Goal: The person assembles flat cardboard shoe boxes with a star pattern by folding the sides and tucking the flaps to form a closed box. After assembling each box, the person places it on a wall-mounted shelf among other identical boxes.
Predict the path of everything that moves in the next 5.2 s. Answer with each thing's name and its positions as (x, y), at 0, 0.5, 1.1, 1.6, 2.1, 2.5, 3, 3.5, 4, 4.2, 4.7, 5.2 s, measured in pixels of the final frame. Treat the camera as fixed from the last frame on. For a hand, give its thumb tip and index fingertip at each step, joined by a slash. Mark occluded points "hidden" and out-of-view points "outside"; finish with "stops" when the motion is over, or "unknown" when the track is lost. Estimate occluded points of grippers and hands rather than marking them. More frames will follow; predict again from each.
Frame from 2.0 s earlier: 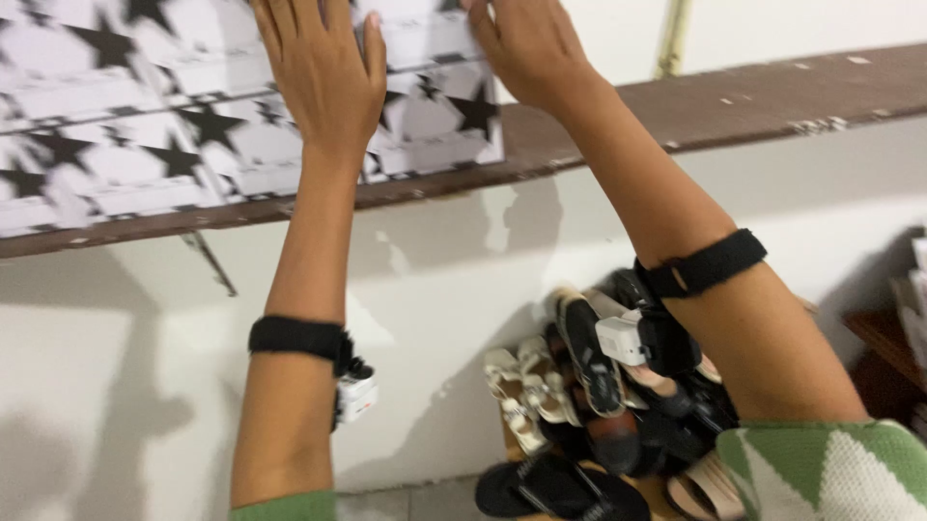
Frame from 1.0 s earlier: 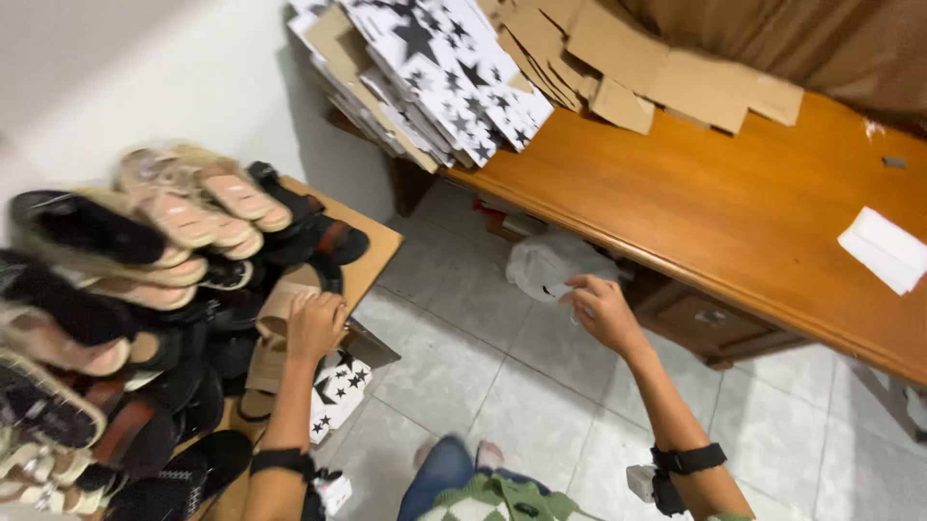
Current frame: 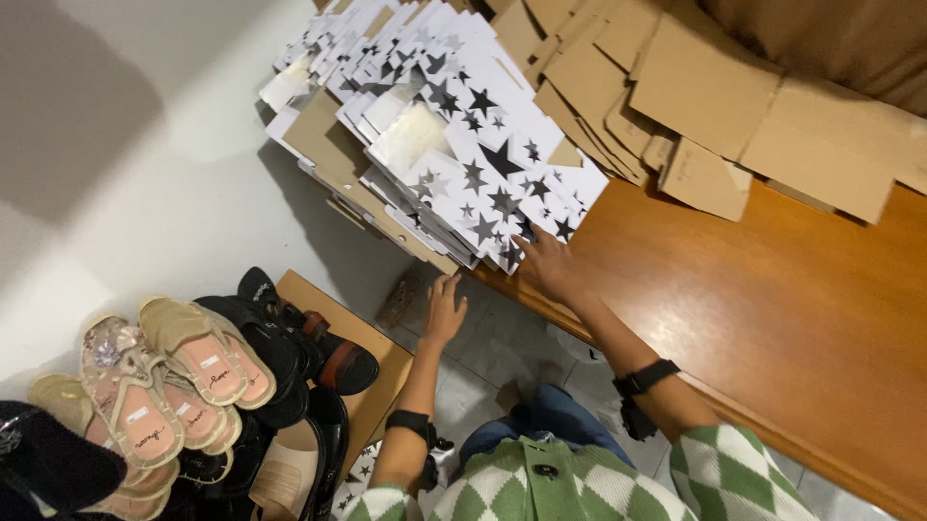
white star-patterned cardboard shoe box: (485, 162) (515, 118) (527, 136) (719, 160) outside outside (908, 250) (859, 279) (770, 315) (743, 323) (737, 313) (858, 225)
left hand: (464, 300)/(457, 276) (474, 286)/(467, 267) (470, 277)/(455, 251) (532, 237)/(496, 205) (701, 226)/(637, 180) (715, 237)/(681, 186) (617, 263)/(628, 235) (607, 292)/(605, 276) (588, 292)/(588, 292) (576, 278)/(567, 283) (574, 265)/(581, 265) (655, 280)/(644, 229)
right hand: (527, 273)/(516, 239) (496, 242)/(505, 183) (550, 216)/(539, 186) (726, 235)/(719, 213) (869, 288)/(861, 262) (903, 312)/(895, 289) (914, 303)/(904, 286) (905, 279)/(895, 251) (800, 279)/(770, 286) (784, 288)/(759, 287) (760, 295)/(743, 285) (810, 277)/(812, 267)

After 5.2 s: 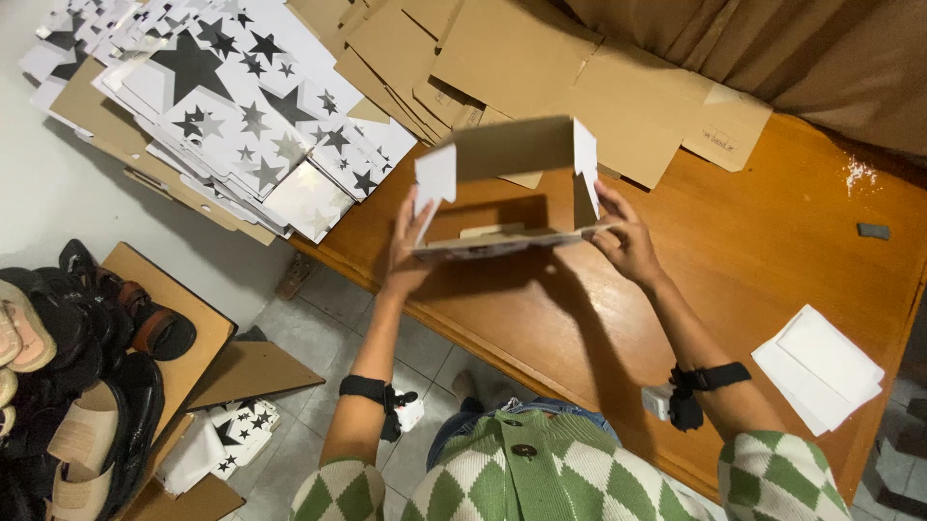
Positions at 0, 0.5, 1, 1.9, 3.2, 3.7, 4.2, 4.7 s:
white star-patterned cardboard shoe box: (507, 195) (509, 242) (513, 256) (494, 235) (503, 229) stops
left hand: (454, 252)/(430, 202) (448, 300)/(433, 242) (464, 280)/(421, 228) (415, 246)/(416, 244) (437, 271)/(444, 238) (437, 276)/(450, 242) (439, 272)/(449, 233) (452, 279)/(456, 236)
right hand: (585, 239)/(584, 230) (599, 273)/(584, 269) (578, 250)/(590, 194) (588, 237)/(583, 229) (552, 228)/(564, 207) (555, 239)/(544, 179) (558, 241)/(541, 220) (566, 242)/(543, 218)

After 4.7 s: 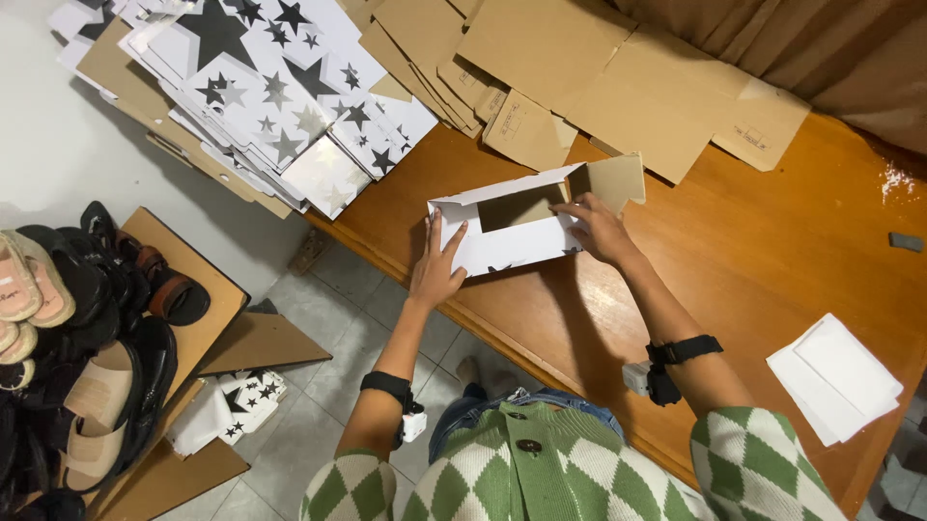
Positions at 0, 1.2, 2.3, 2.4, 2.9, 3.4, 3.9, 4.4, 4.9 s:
white star-patterned cardboard shoe box: (516, 221) (506, 216) (503, 211) (505, 213) (510, 213) (509, 213) (500, 217) (505, 240) (505, 230)
left hand: (458, 265)/(465, 221) (494, 260)/(485, 230) (488, 252)/(444, 201) (488, 254)/(445, 199) (487, 255)/(477, 221) (484, 253)/(475, 220) (480, 263)/(436, 207) (410, 235)/(416, 237) (442, 261)/(426, 222)
right hand: (575, 235)/(554, 209) (557, 240)/(545, 206) (551, 211)/(547, 175) (553, 223)/(543, 193) (554, 232)/(539, 209) (540, 229)/(537, 208) (576, 206)/(579, 183) (588, 193)/(578, 199) (574, 239)/(575, 196)

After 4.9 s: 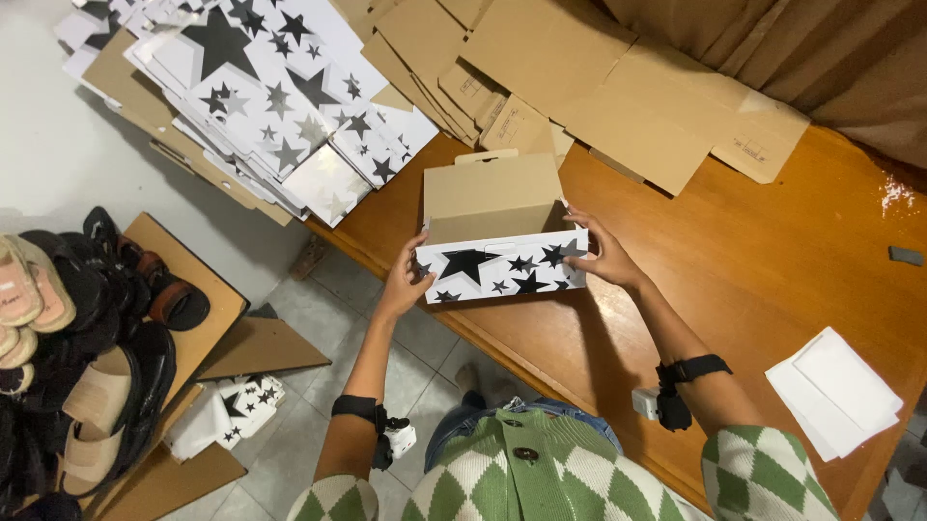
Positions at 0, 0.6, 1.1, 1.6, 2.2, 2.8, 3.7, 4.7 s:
white star-patterned cardboard shoe box: (500, 246) (504, 247) (503, 253) (515, 267) (507, 284) (502, 287) (510, 272) (507, 258)
left hand: (437, 274)/(423, 234) (453, 306)/(443, 281) (447, 301)/(442, 285) (458, 313)/(451, 295) (446, 313)/(439, 282) (463, 336)/(448, 292) (484, 313)/(464, 271) (503, 303)/(495, 256)
right hand: (568, 258)/(570, 215) (565, 291)/(560, 272) (555, 259)/(579, 201) (602, 153)/(579, 159) (550, 328)/(557, 301) (540, 319)/(543, 291) (544, 312)/(539, 294) (523, 309)/(517, 298)

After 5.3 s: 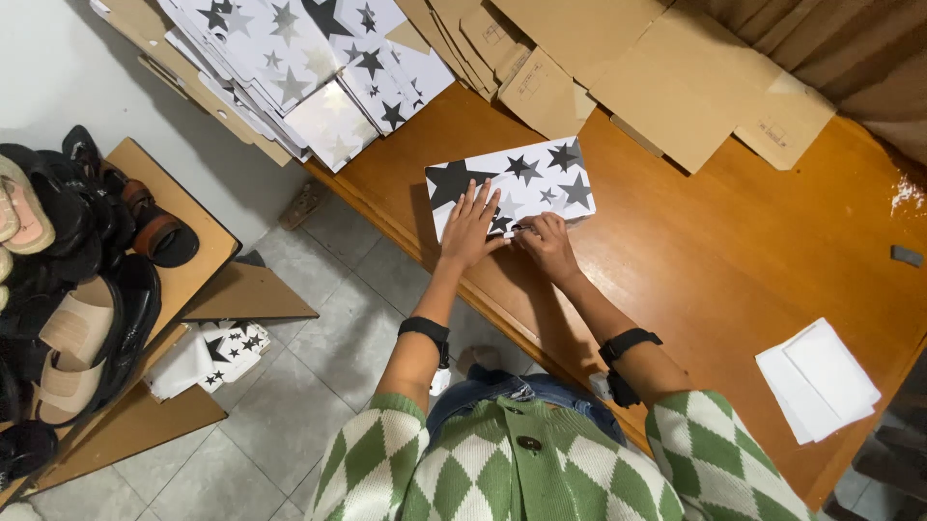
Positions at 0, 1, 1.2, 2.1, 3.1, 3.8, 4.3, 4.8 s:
white star-patterned cardboard shoe box: (510, 191) (506, 194) (506, 192) (505, 194) (482, 198) (396, 249) outside hidden
left hand: (505, 241)/(498, 191) (508, 240)/(495, 193) (508, 238)/(495, 192) (504, 235)/(491, 196) (459, 278)/(430, 247) (433, 328)/(361, 293) outside unknown
right hand: (519, 242)/(520, 235) (526, 233)/(527, 217) (525, 233)/(532, 213) (520, 225)/(522, 210) (571, 193)/(560, 153) (468, 290)/(446, 248) (61, 516)/outside unknown

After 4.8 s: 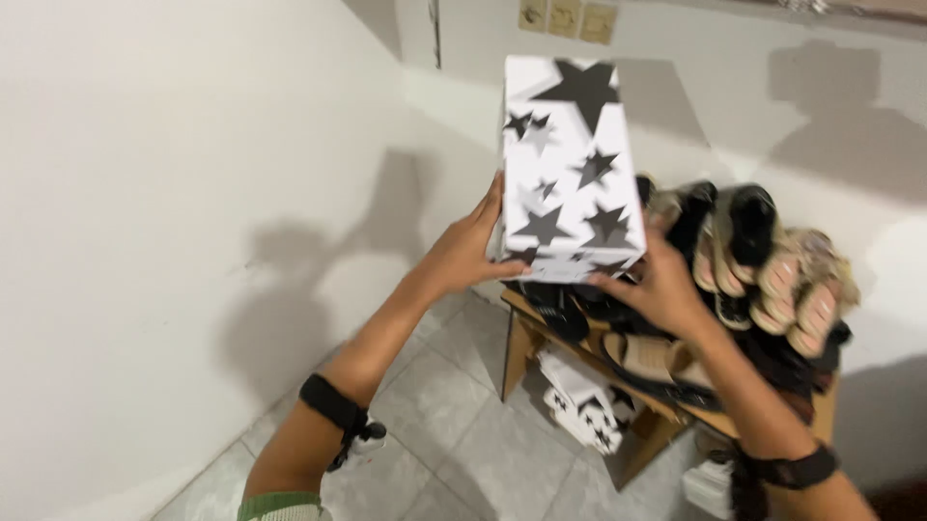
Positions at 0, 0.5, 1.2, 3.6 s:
white star-patterned cardboard shoe box: (571, 168) outside outside hidden
left hand: (529, 273)/(495, 168) (457, 70)/outside outside outside
right hand: (592, 283)/(618, 214) (532, 72)/outside outside unknown

